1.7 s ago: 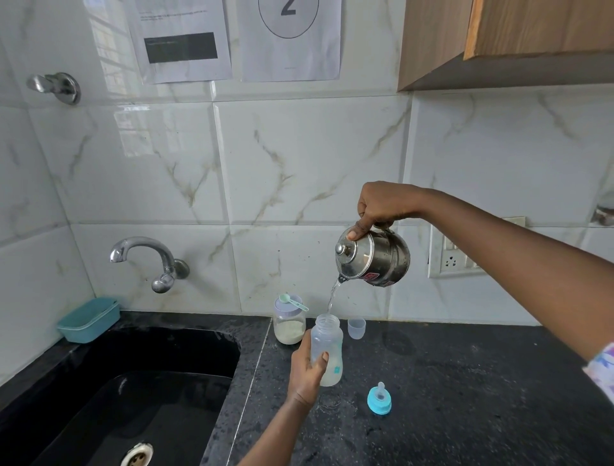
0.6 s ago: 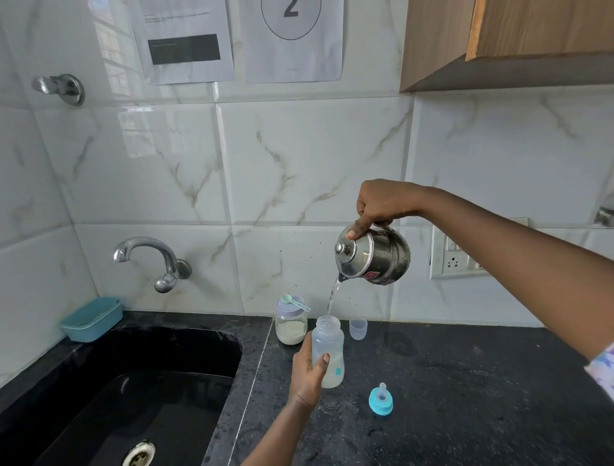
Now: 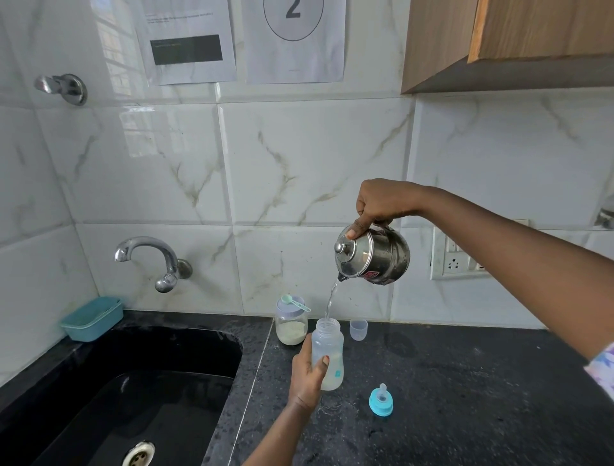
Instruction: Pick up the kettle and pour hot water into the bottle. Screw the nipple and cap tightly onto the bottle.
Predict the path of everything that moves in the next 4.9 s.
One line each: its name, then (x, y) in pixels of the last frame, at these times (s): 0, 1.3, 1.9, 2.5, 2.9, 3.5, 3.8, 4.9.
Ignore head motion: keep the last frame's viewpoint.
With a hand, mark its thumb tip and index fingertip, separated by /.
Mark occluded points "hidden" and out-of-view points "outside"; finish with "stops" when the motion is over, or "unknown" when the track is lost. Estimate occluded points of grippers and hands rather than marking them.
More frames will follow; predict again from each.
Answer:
small steel kettle: (374, 255) (376, 292) (395, 320) (397, 327) stops
translucent baby bottle: (328, 355) (332, 346) (334, 342) (332, 350) (334, 352) (334, 367) (327, 368) (323, 374)
nipple with blue screw ring: (381, 401) (381, 401) (381, 401) (381, 401) (381, 401) (377, 405) (359, 332) (325, 341)
left hand: (334, 353)/(330, 331) (340, 343)/(332, 325) (355, 348)/(334, 325) (351, 356)/(336, 341) (354, 361)/(338, 342) (355, 377)/(336, 356) (349, 377)/(331, 355) (340, 378)/(331, 357)
right hand: (346, 237)/(376, 215) (366, 267)/(396, 260) (401, 305)/(410, 317) (406, 318)/(411, 327) (408, 319)/(416, 336) (375, 420)/(364, 389) (353, 345)/(358, 321) (332, 357)/(317, 323)

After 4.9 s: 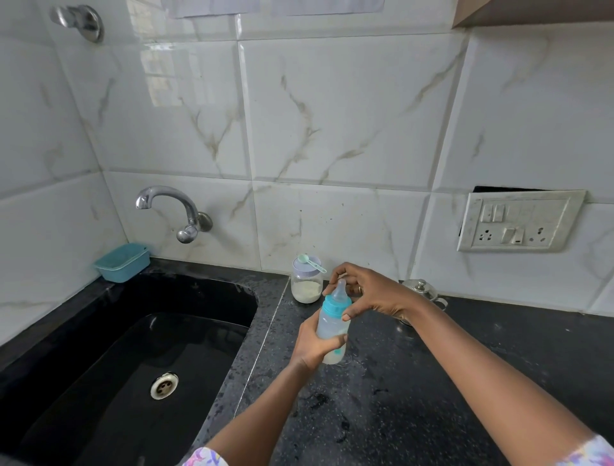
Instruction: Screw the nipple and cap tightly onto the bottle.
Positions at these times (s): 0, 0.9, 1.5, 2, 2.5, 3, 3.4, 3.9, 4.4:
translucent baby bottle: (333, 333) (342, 315) (347, 307) (350, 310) (350, 314) (352, 309) (348, 333) (350, 346) (349, 349)
nipple with blue screw ring: (337, 302) (345, 282) (347, 268) (352, 269) (352, 270) (359, 275) (349, 306) (351, 331) (350, 331)
clear plastic bottle cap: (373, 293) (373, 293) (373, 293) (373, 293) (373, 293) (373, 293) (373, 293) (373, 293) (359, 296)
left hand: (350, 339)/(343, 317) (359, 321)/(352, 301) (362, 308)/(359, 293) (364, 312)/(363, 304) (362, 313)/(370, 307) (373, 317)/(364, 303) (366, 339)/(357, 320) (363, 355)/(354, 325) (363, 357)/(352, 327)
right hand: (343, 318)/(330, 283) (321, 287)/(340, 273) (322, 276)/(342, 257) (329, 282)/(338, 276) (333, 286)/(331, 276) (345, 278)/(347, 277) (326, 304)/(336, 304) (376, 303)/(362, 279) (352, 304)/(362, 289)

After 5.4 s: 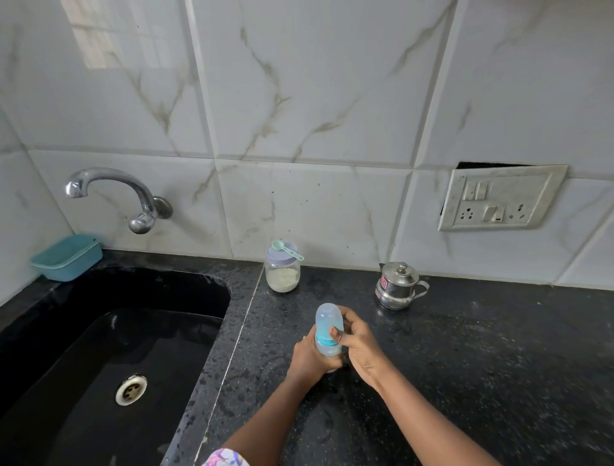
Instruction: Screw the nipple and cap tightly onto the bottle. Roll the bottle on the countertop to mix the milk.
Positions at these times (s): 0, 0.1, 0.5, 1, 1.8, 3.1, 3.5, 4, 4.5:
translucent baby bottle: (329, 350) (329, 351) (329, 351) (329, 350) (329, 351) (351, 325) (353, 344) (339, 362) (340, 353)
nipple with blue screw ring: (328, 336) (328, 337) (328, 335) (329, 336) (328, 337) (380, 314) (381, 343) (363, 337) (368, 335)
clear plastic bottle cap: (328, 317) (329, 319) (329, 320) (327, 325) (326, 325) (390, 312) (389, 343) (371, 330) (377, 330)
left hand: (342, 359)/(333, 336) (341, 359)/(333, 335) (342, 357)/(330, 333) (341, 354)/(330, 331) (342, 353)/(328, 327) (297, 346)/(293, 346) (296, 351)/(296, 354) stops
right hand: (323, 331)/(326, 311) (321, 338)/(327, 314) (319, 340)/(323, 293) (311, 306)/(318, 320) (314, 312)/(324, 315) (351, 325)/(391, 306) (362, 340)/(380, 334) (340, 356)/(375, 327) (341, 354)/(376, 324)

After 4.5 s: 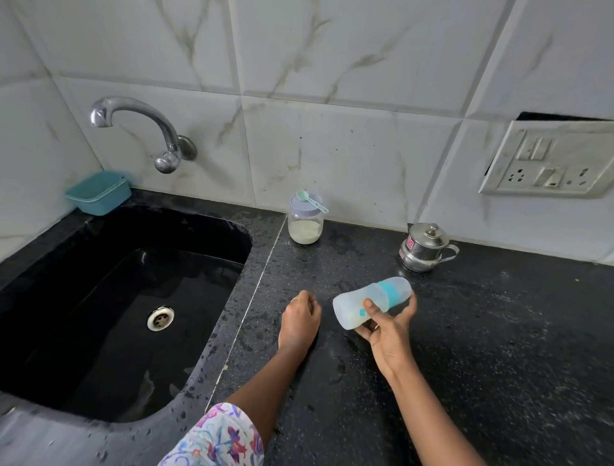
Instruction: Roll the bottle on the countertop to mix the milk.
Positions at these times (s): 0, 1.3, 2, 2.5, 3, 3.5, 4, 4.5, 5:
translucent baby bottle: (359, 306) (360, 307) (352, 311) (357, 309) (356, 321) (356, 325) (358, 314) (360, 316) (354, 324)
nipple with blue screw ring: (390, 293) (392, 299) (378, 288) (382, 285) (370, 290) (364, 295) (385, 290) (387, 291) (377, 297)
clear plastic bottle cap: (400, 288) (402, 298) (391, 278) (394, 275) (376, 276) (367, 280) (397, 281) (398, 282) (387, 286)
right hand: (360, 307)/(398, 282) (365, 306)/(394, 291) (352, 321)/(399, 268) (357, 314)/(401, 268) (341, 319)/(386, 264) (343, 325)/(379, 268) (359, 315)/(393, 275) (361, 322)/(396, 275) (355, 328)/(390, 280)

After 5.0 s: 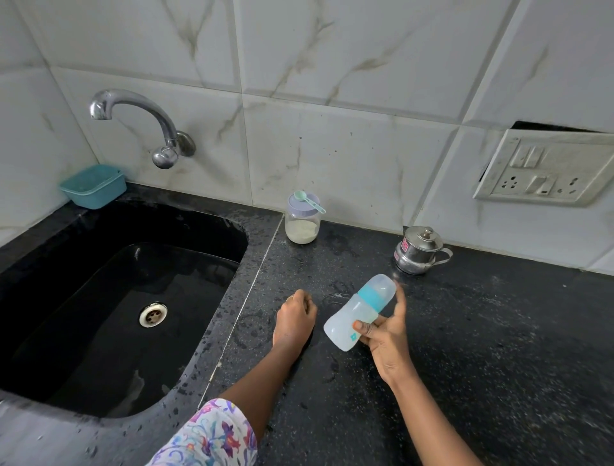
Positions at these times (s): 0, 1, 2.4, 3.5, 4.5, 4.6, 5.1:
translucent baby bottle: (348, 323) (352, 320) (358, 316) (356, 314) (346, 328) (356, 317) (350, 324)
nipple with blue screw ring: (372, 297) (379, 299) (390, 305) (388, 307) (375, 307) (387, 307) (377, 304)
clear plastic bottle cap: (382, 286) (389, 292) (400, 303) (398, 305) (386, 299) (397, 302) (389, 296)
right hand: (350, 327)/(385, 281) (356, 319)/(391, 288) (367, 311)/(394, 297) (365, 310)/(392, 301) (351, 323)/(389, 297) (359, 313)/(395, 299) (354, 322)/(392, 293)

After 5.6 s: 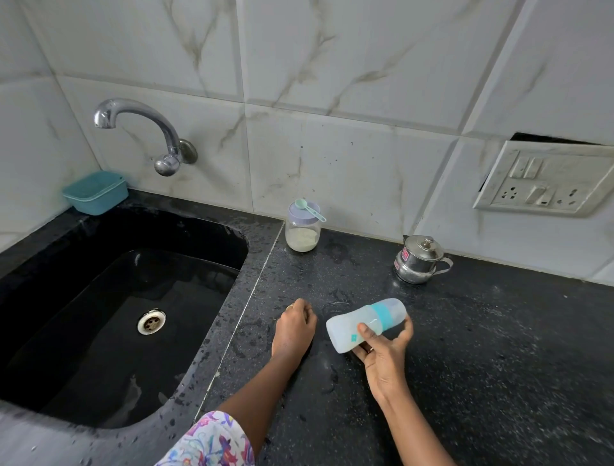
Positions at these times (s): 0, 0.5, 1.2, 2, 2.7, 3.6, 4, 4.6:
right hand: (355, 331)/(392, 305) (357, 332)/(395, 303) (354, 331)/(390, 304) (365, 323)/(396, 304) (356, 323)/(391, 299) (361, 323)/(395, 306) (365, 323)/(394, 311) (366, 322)/(395, 311)

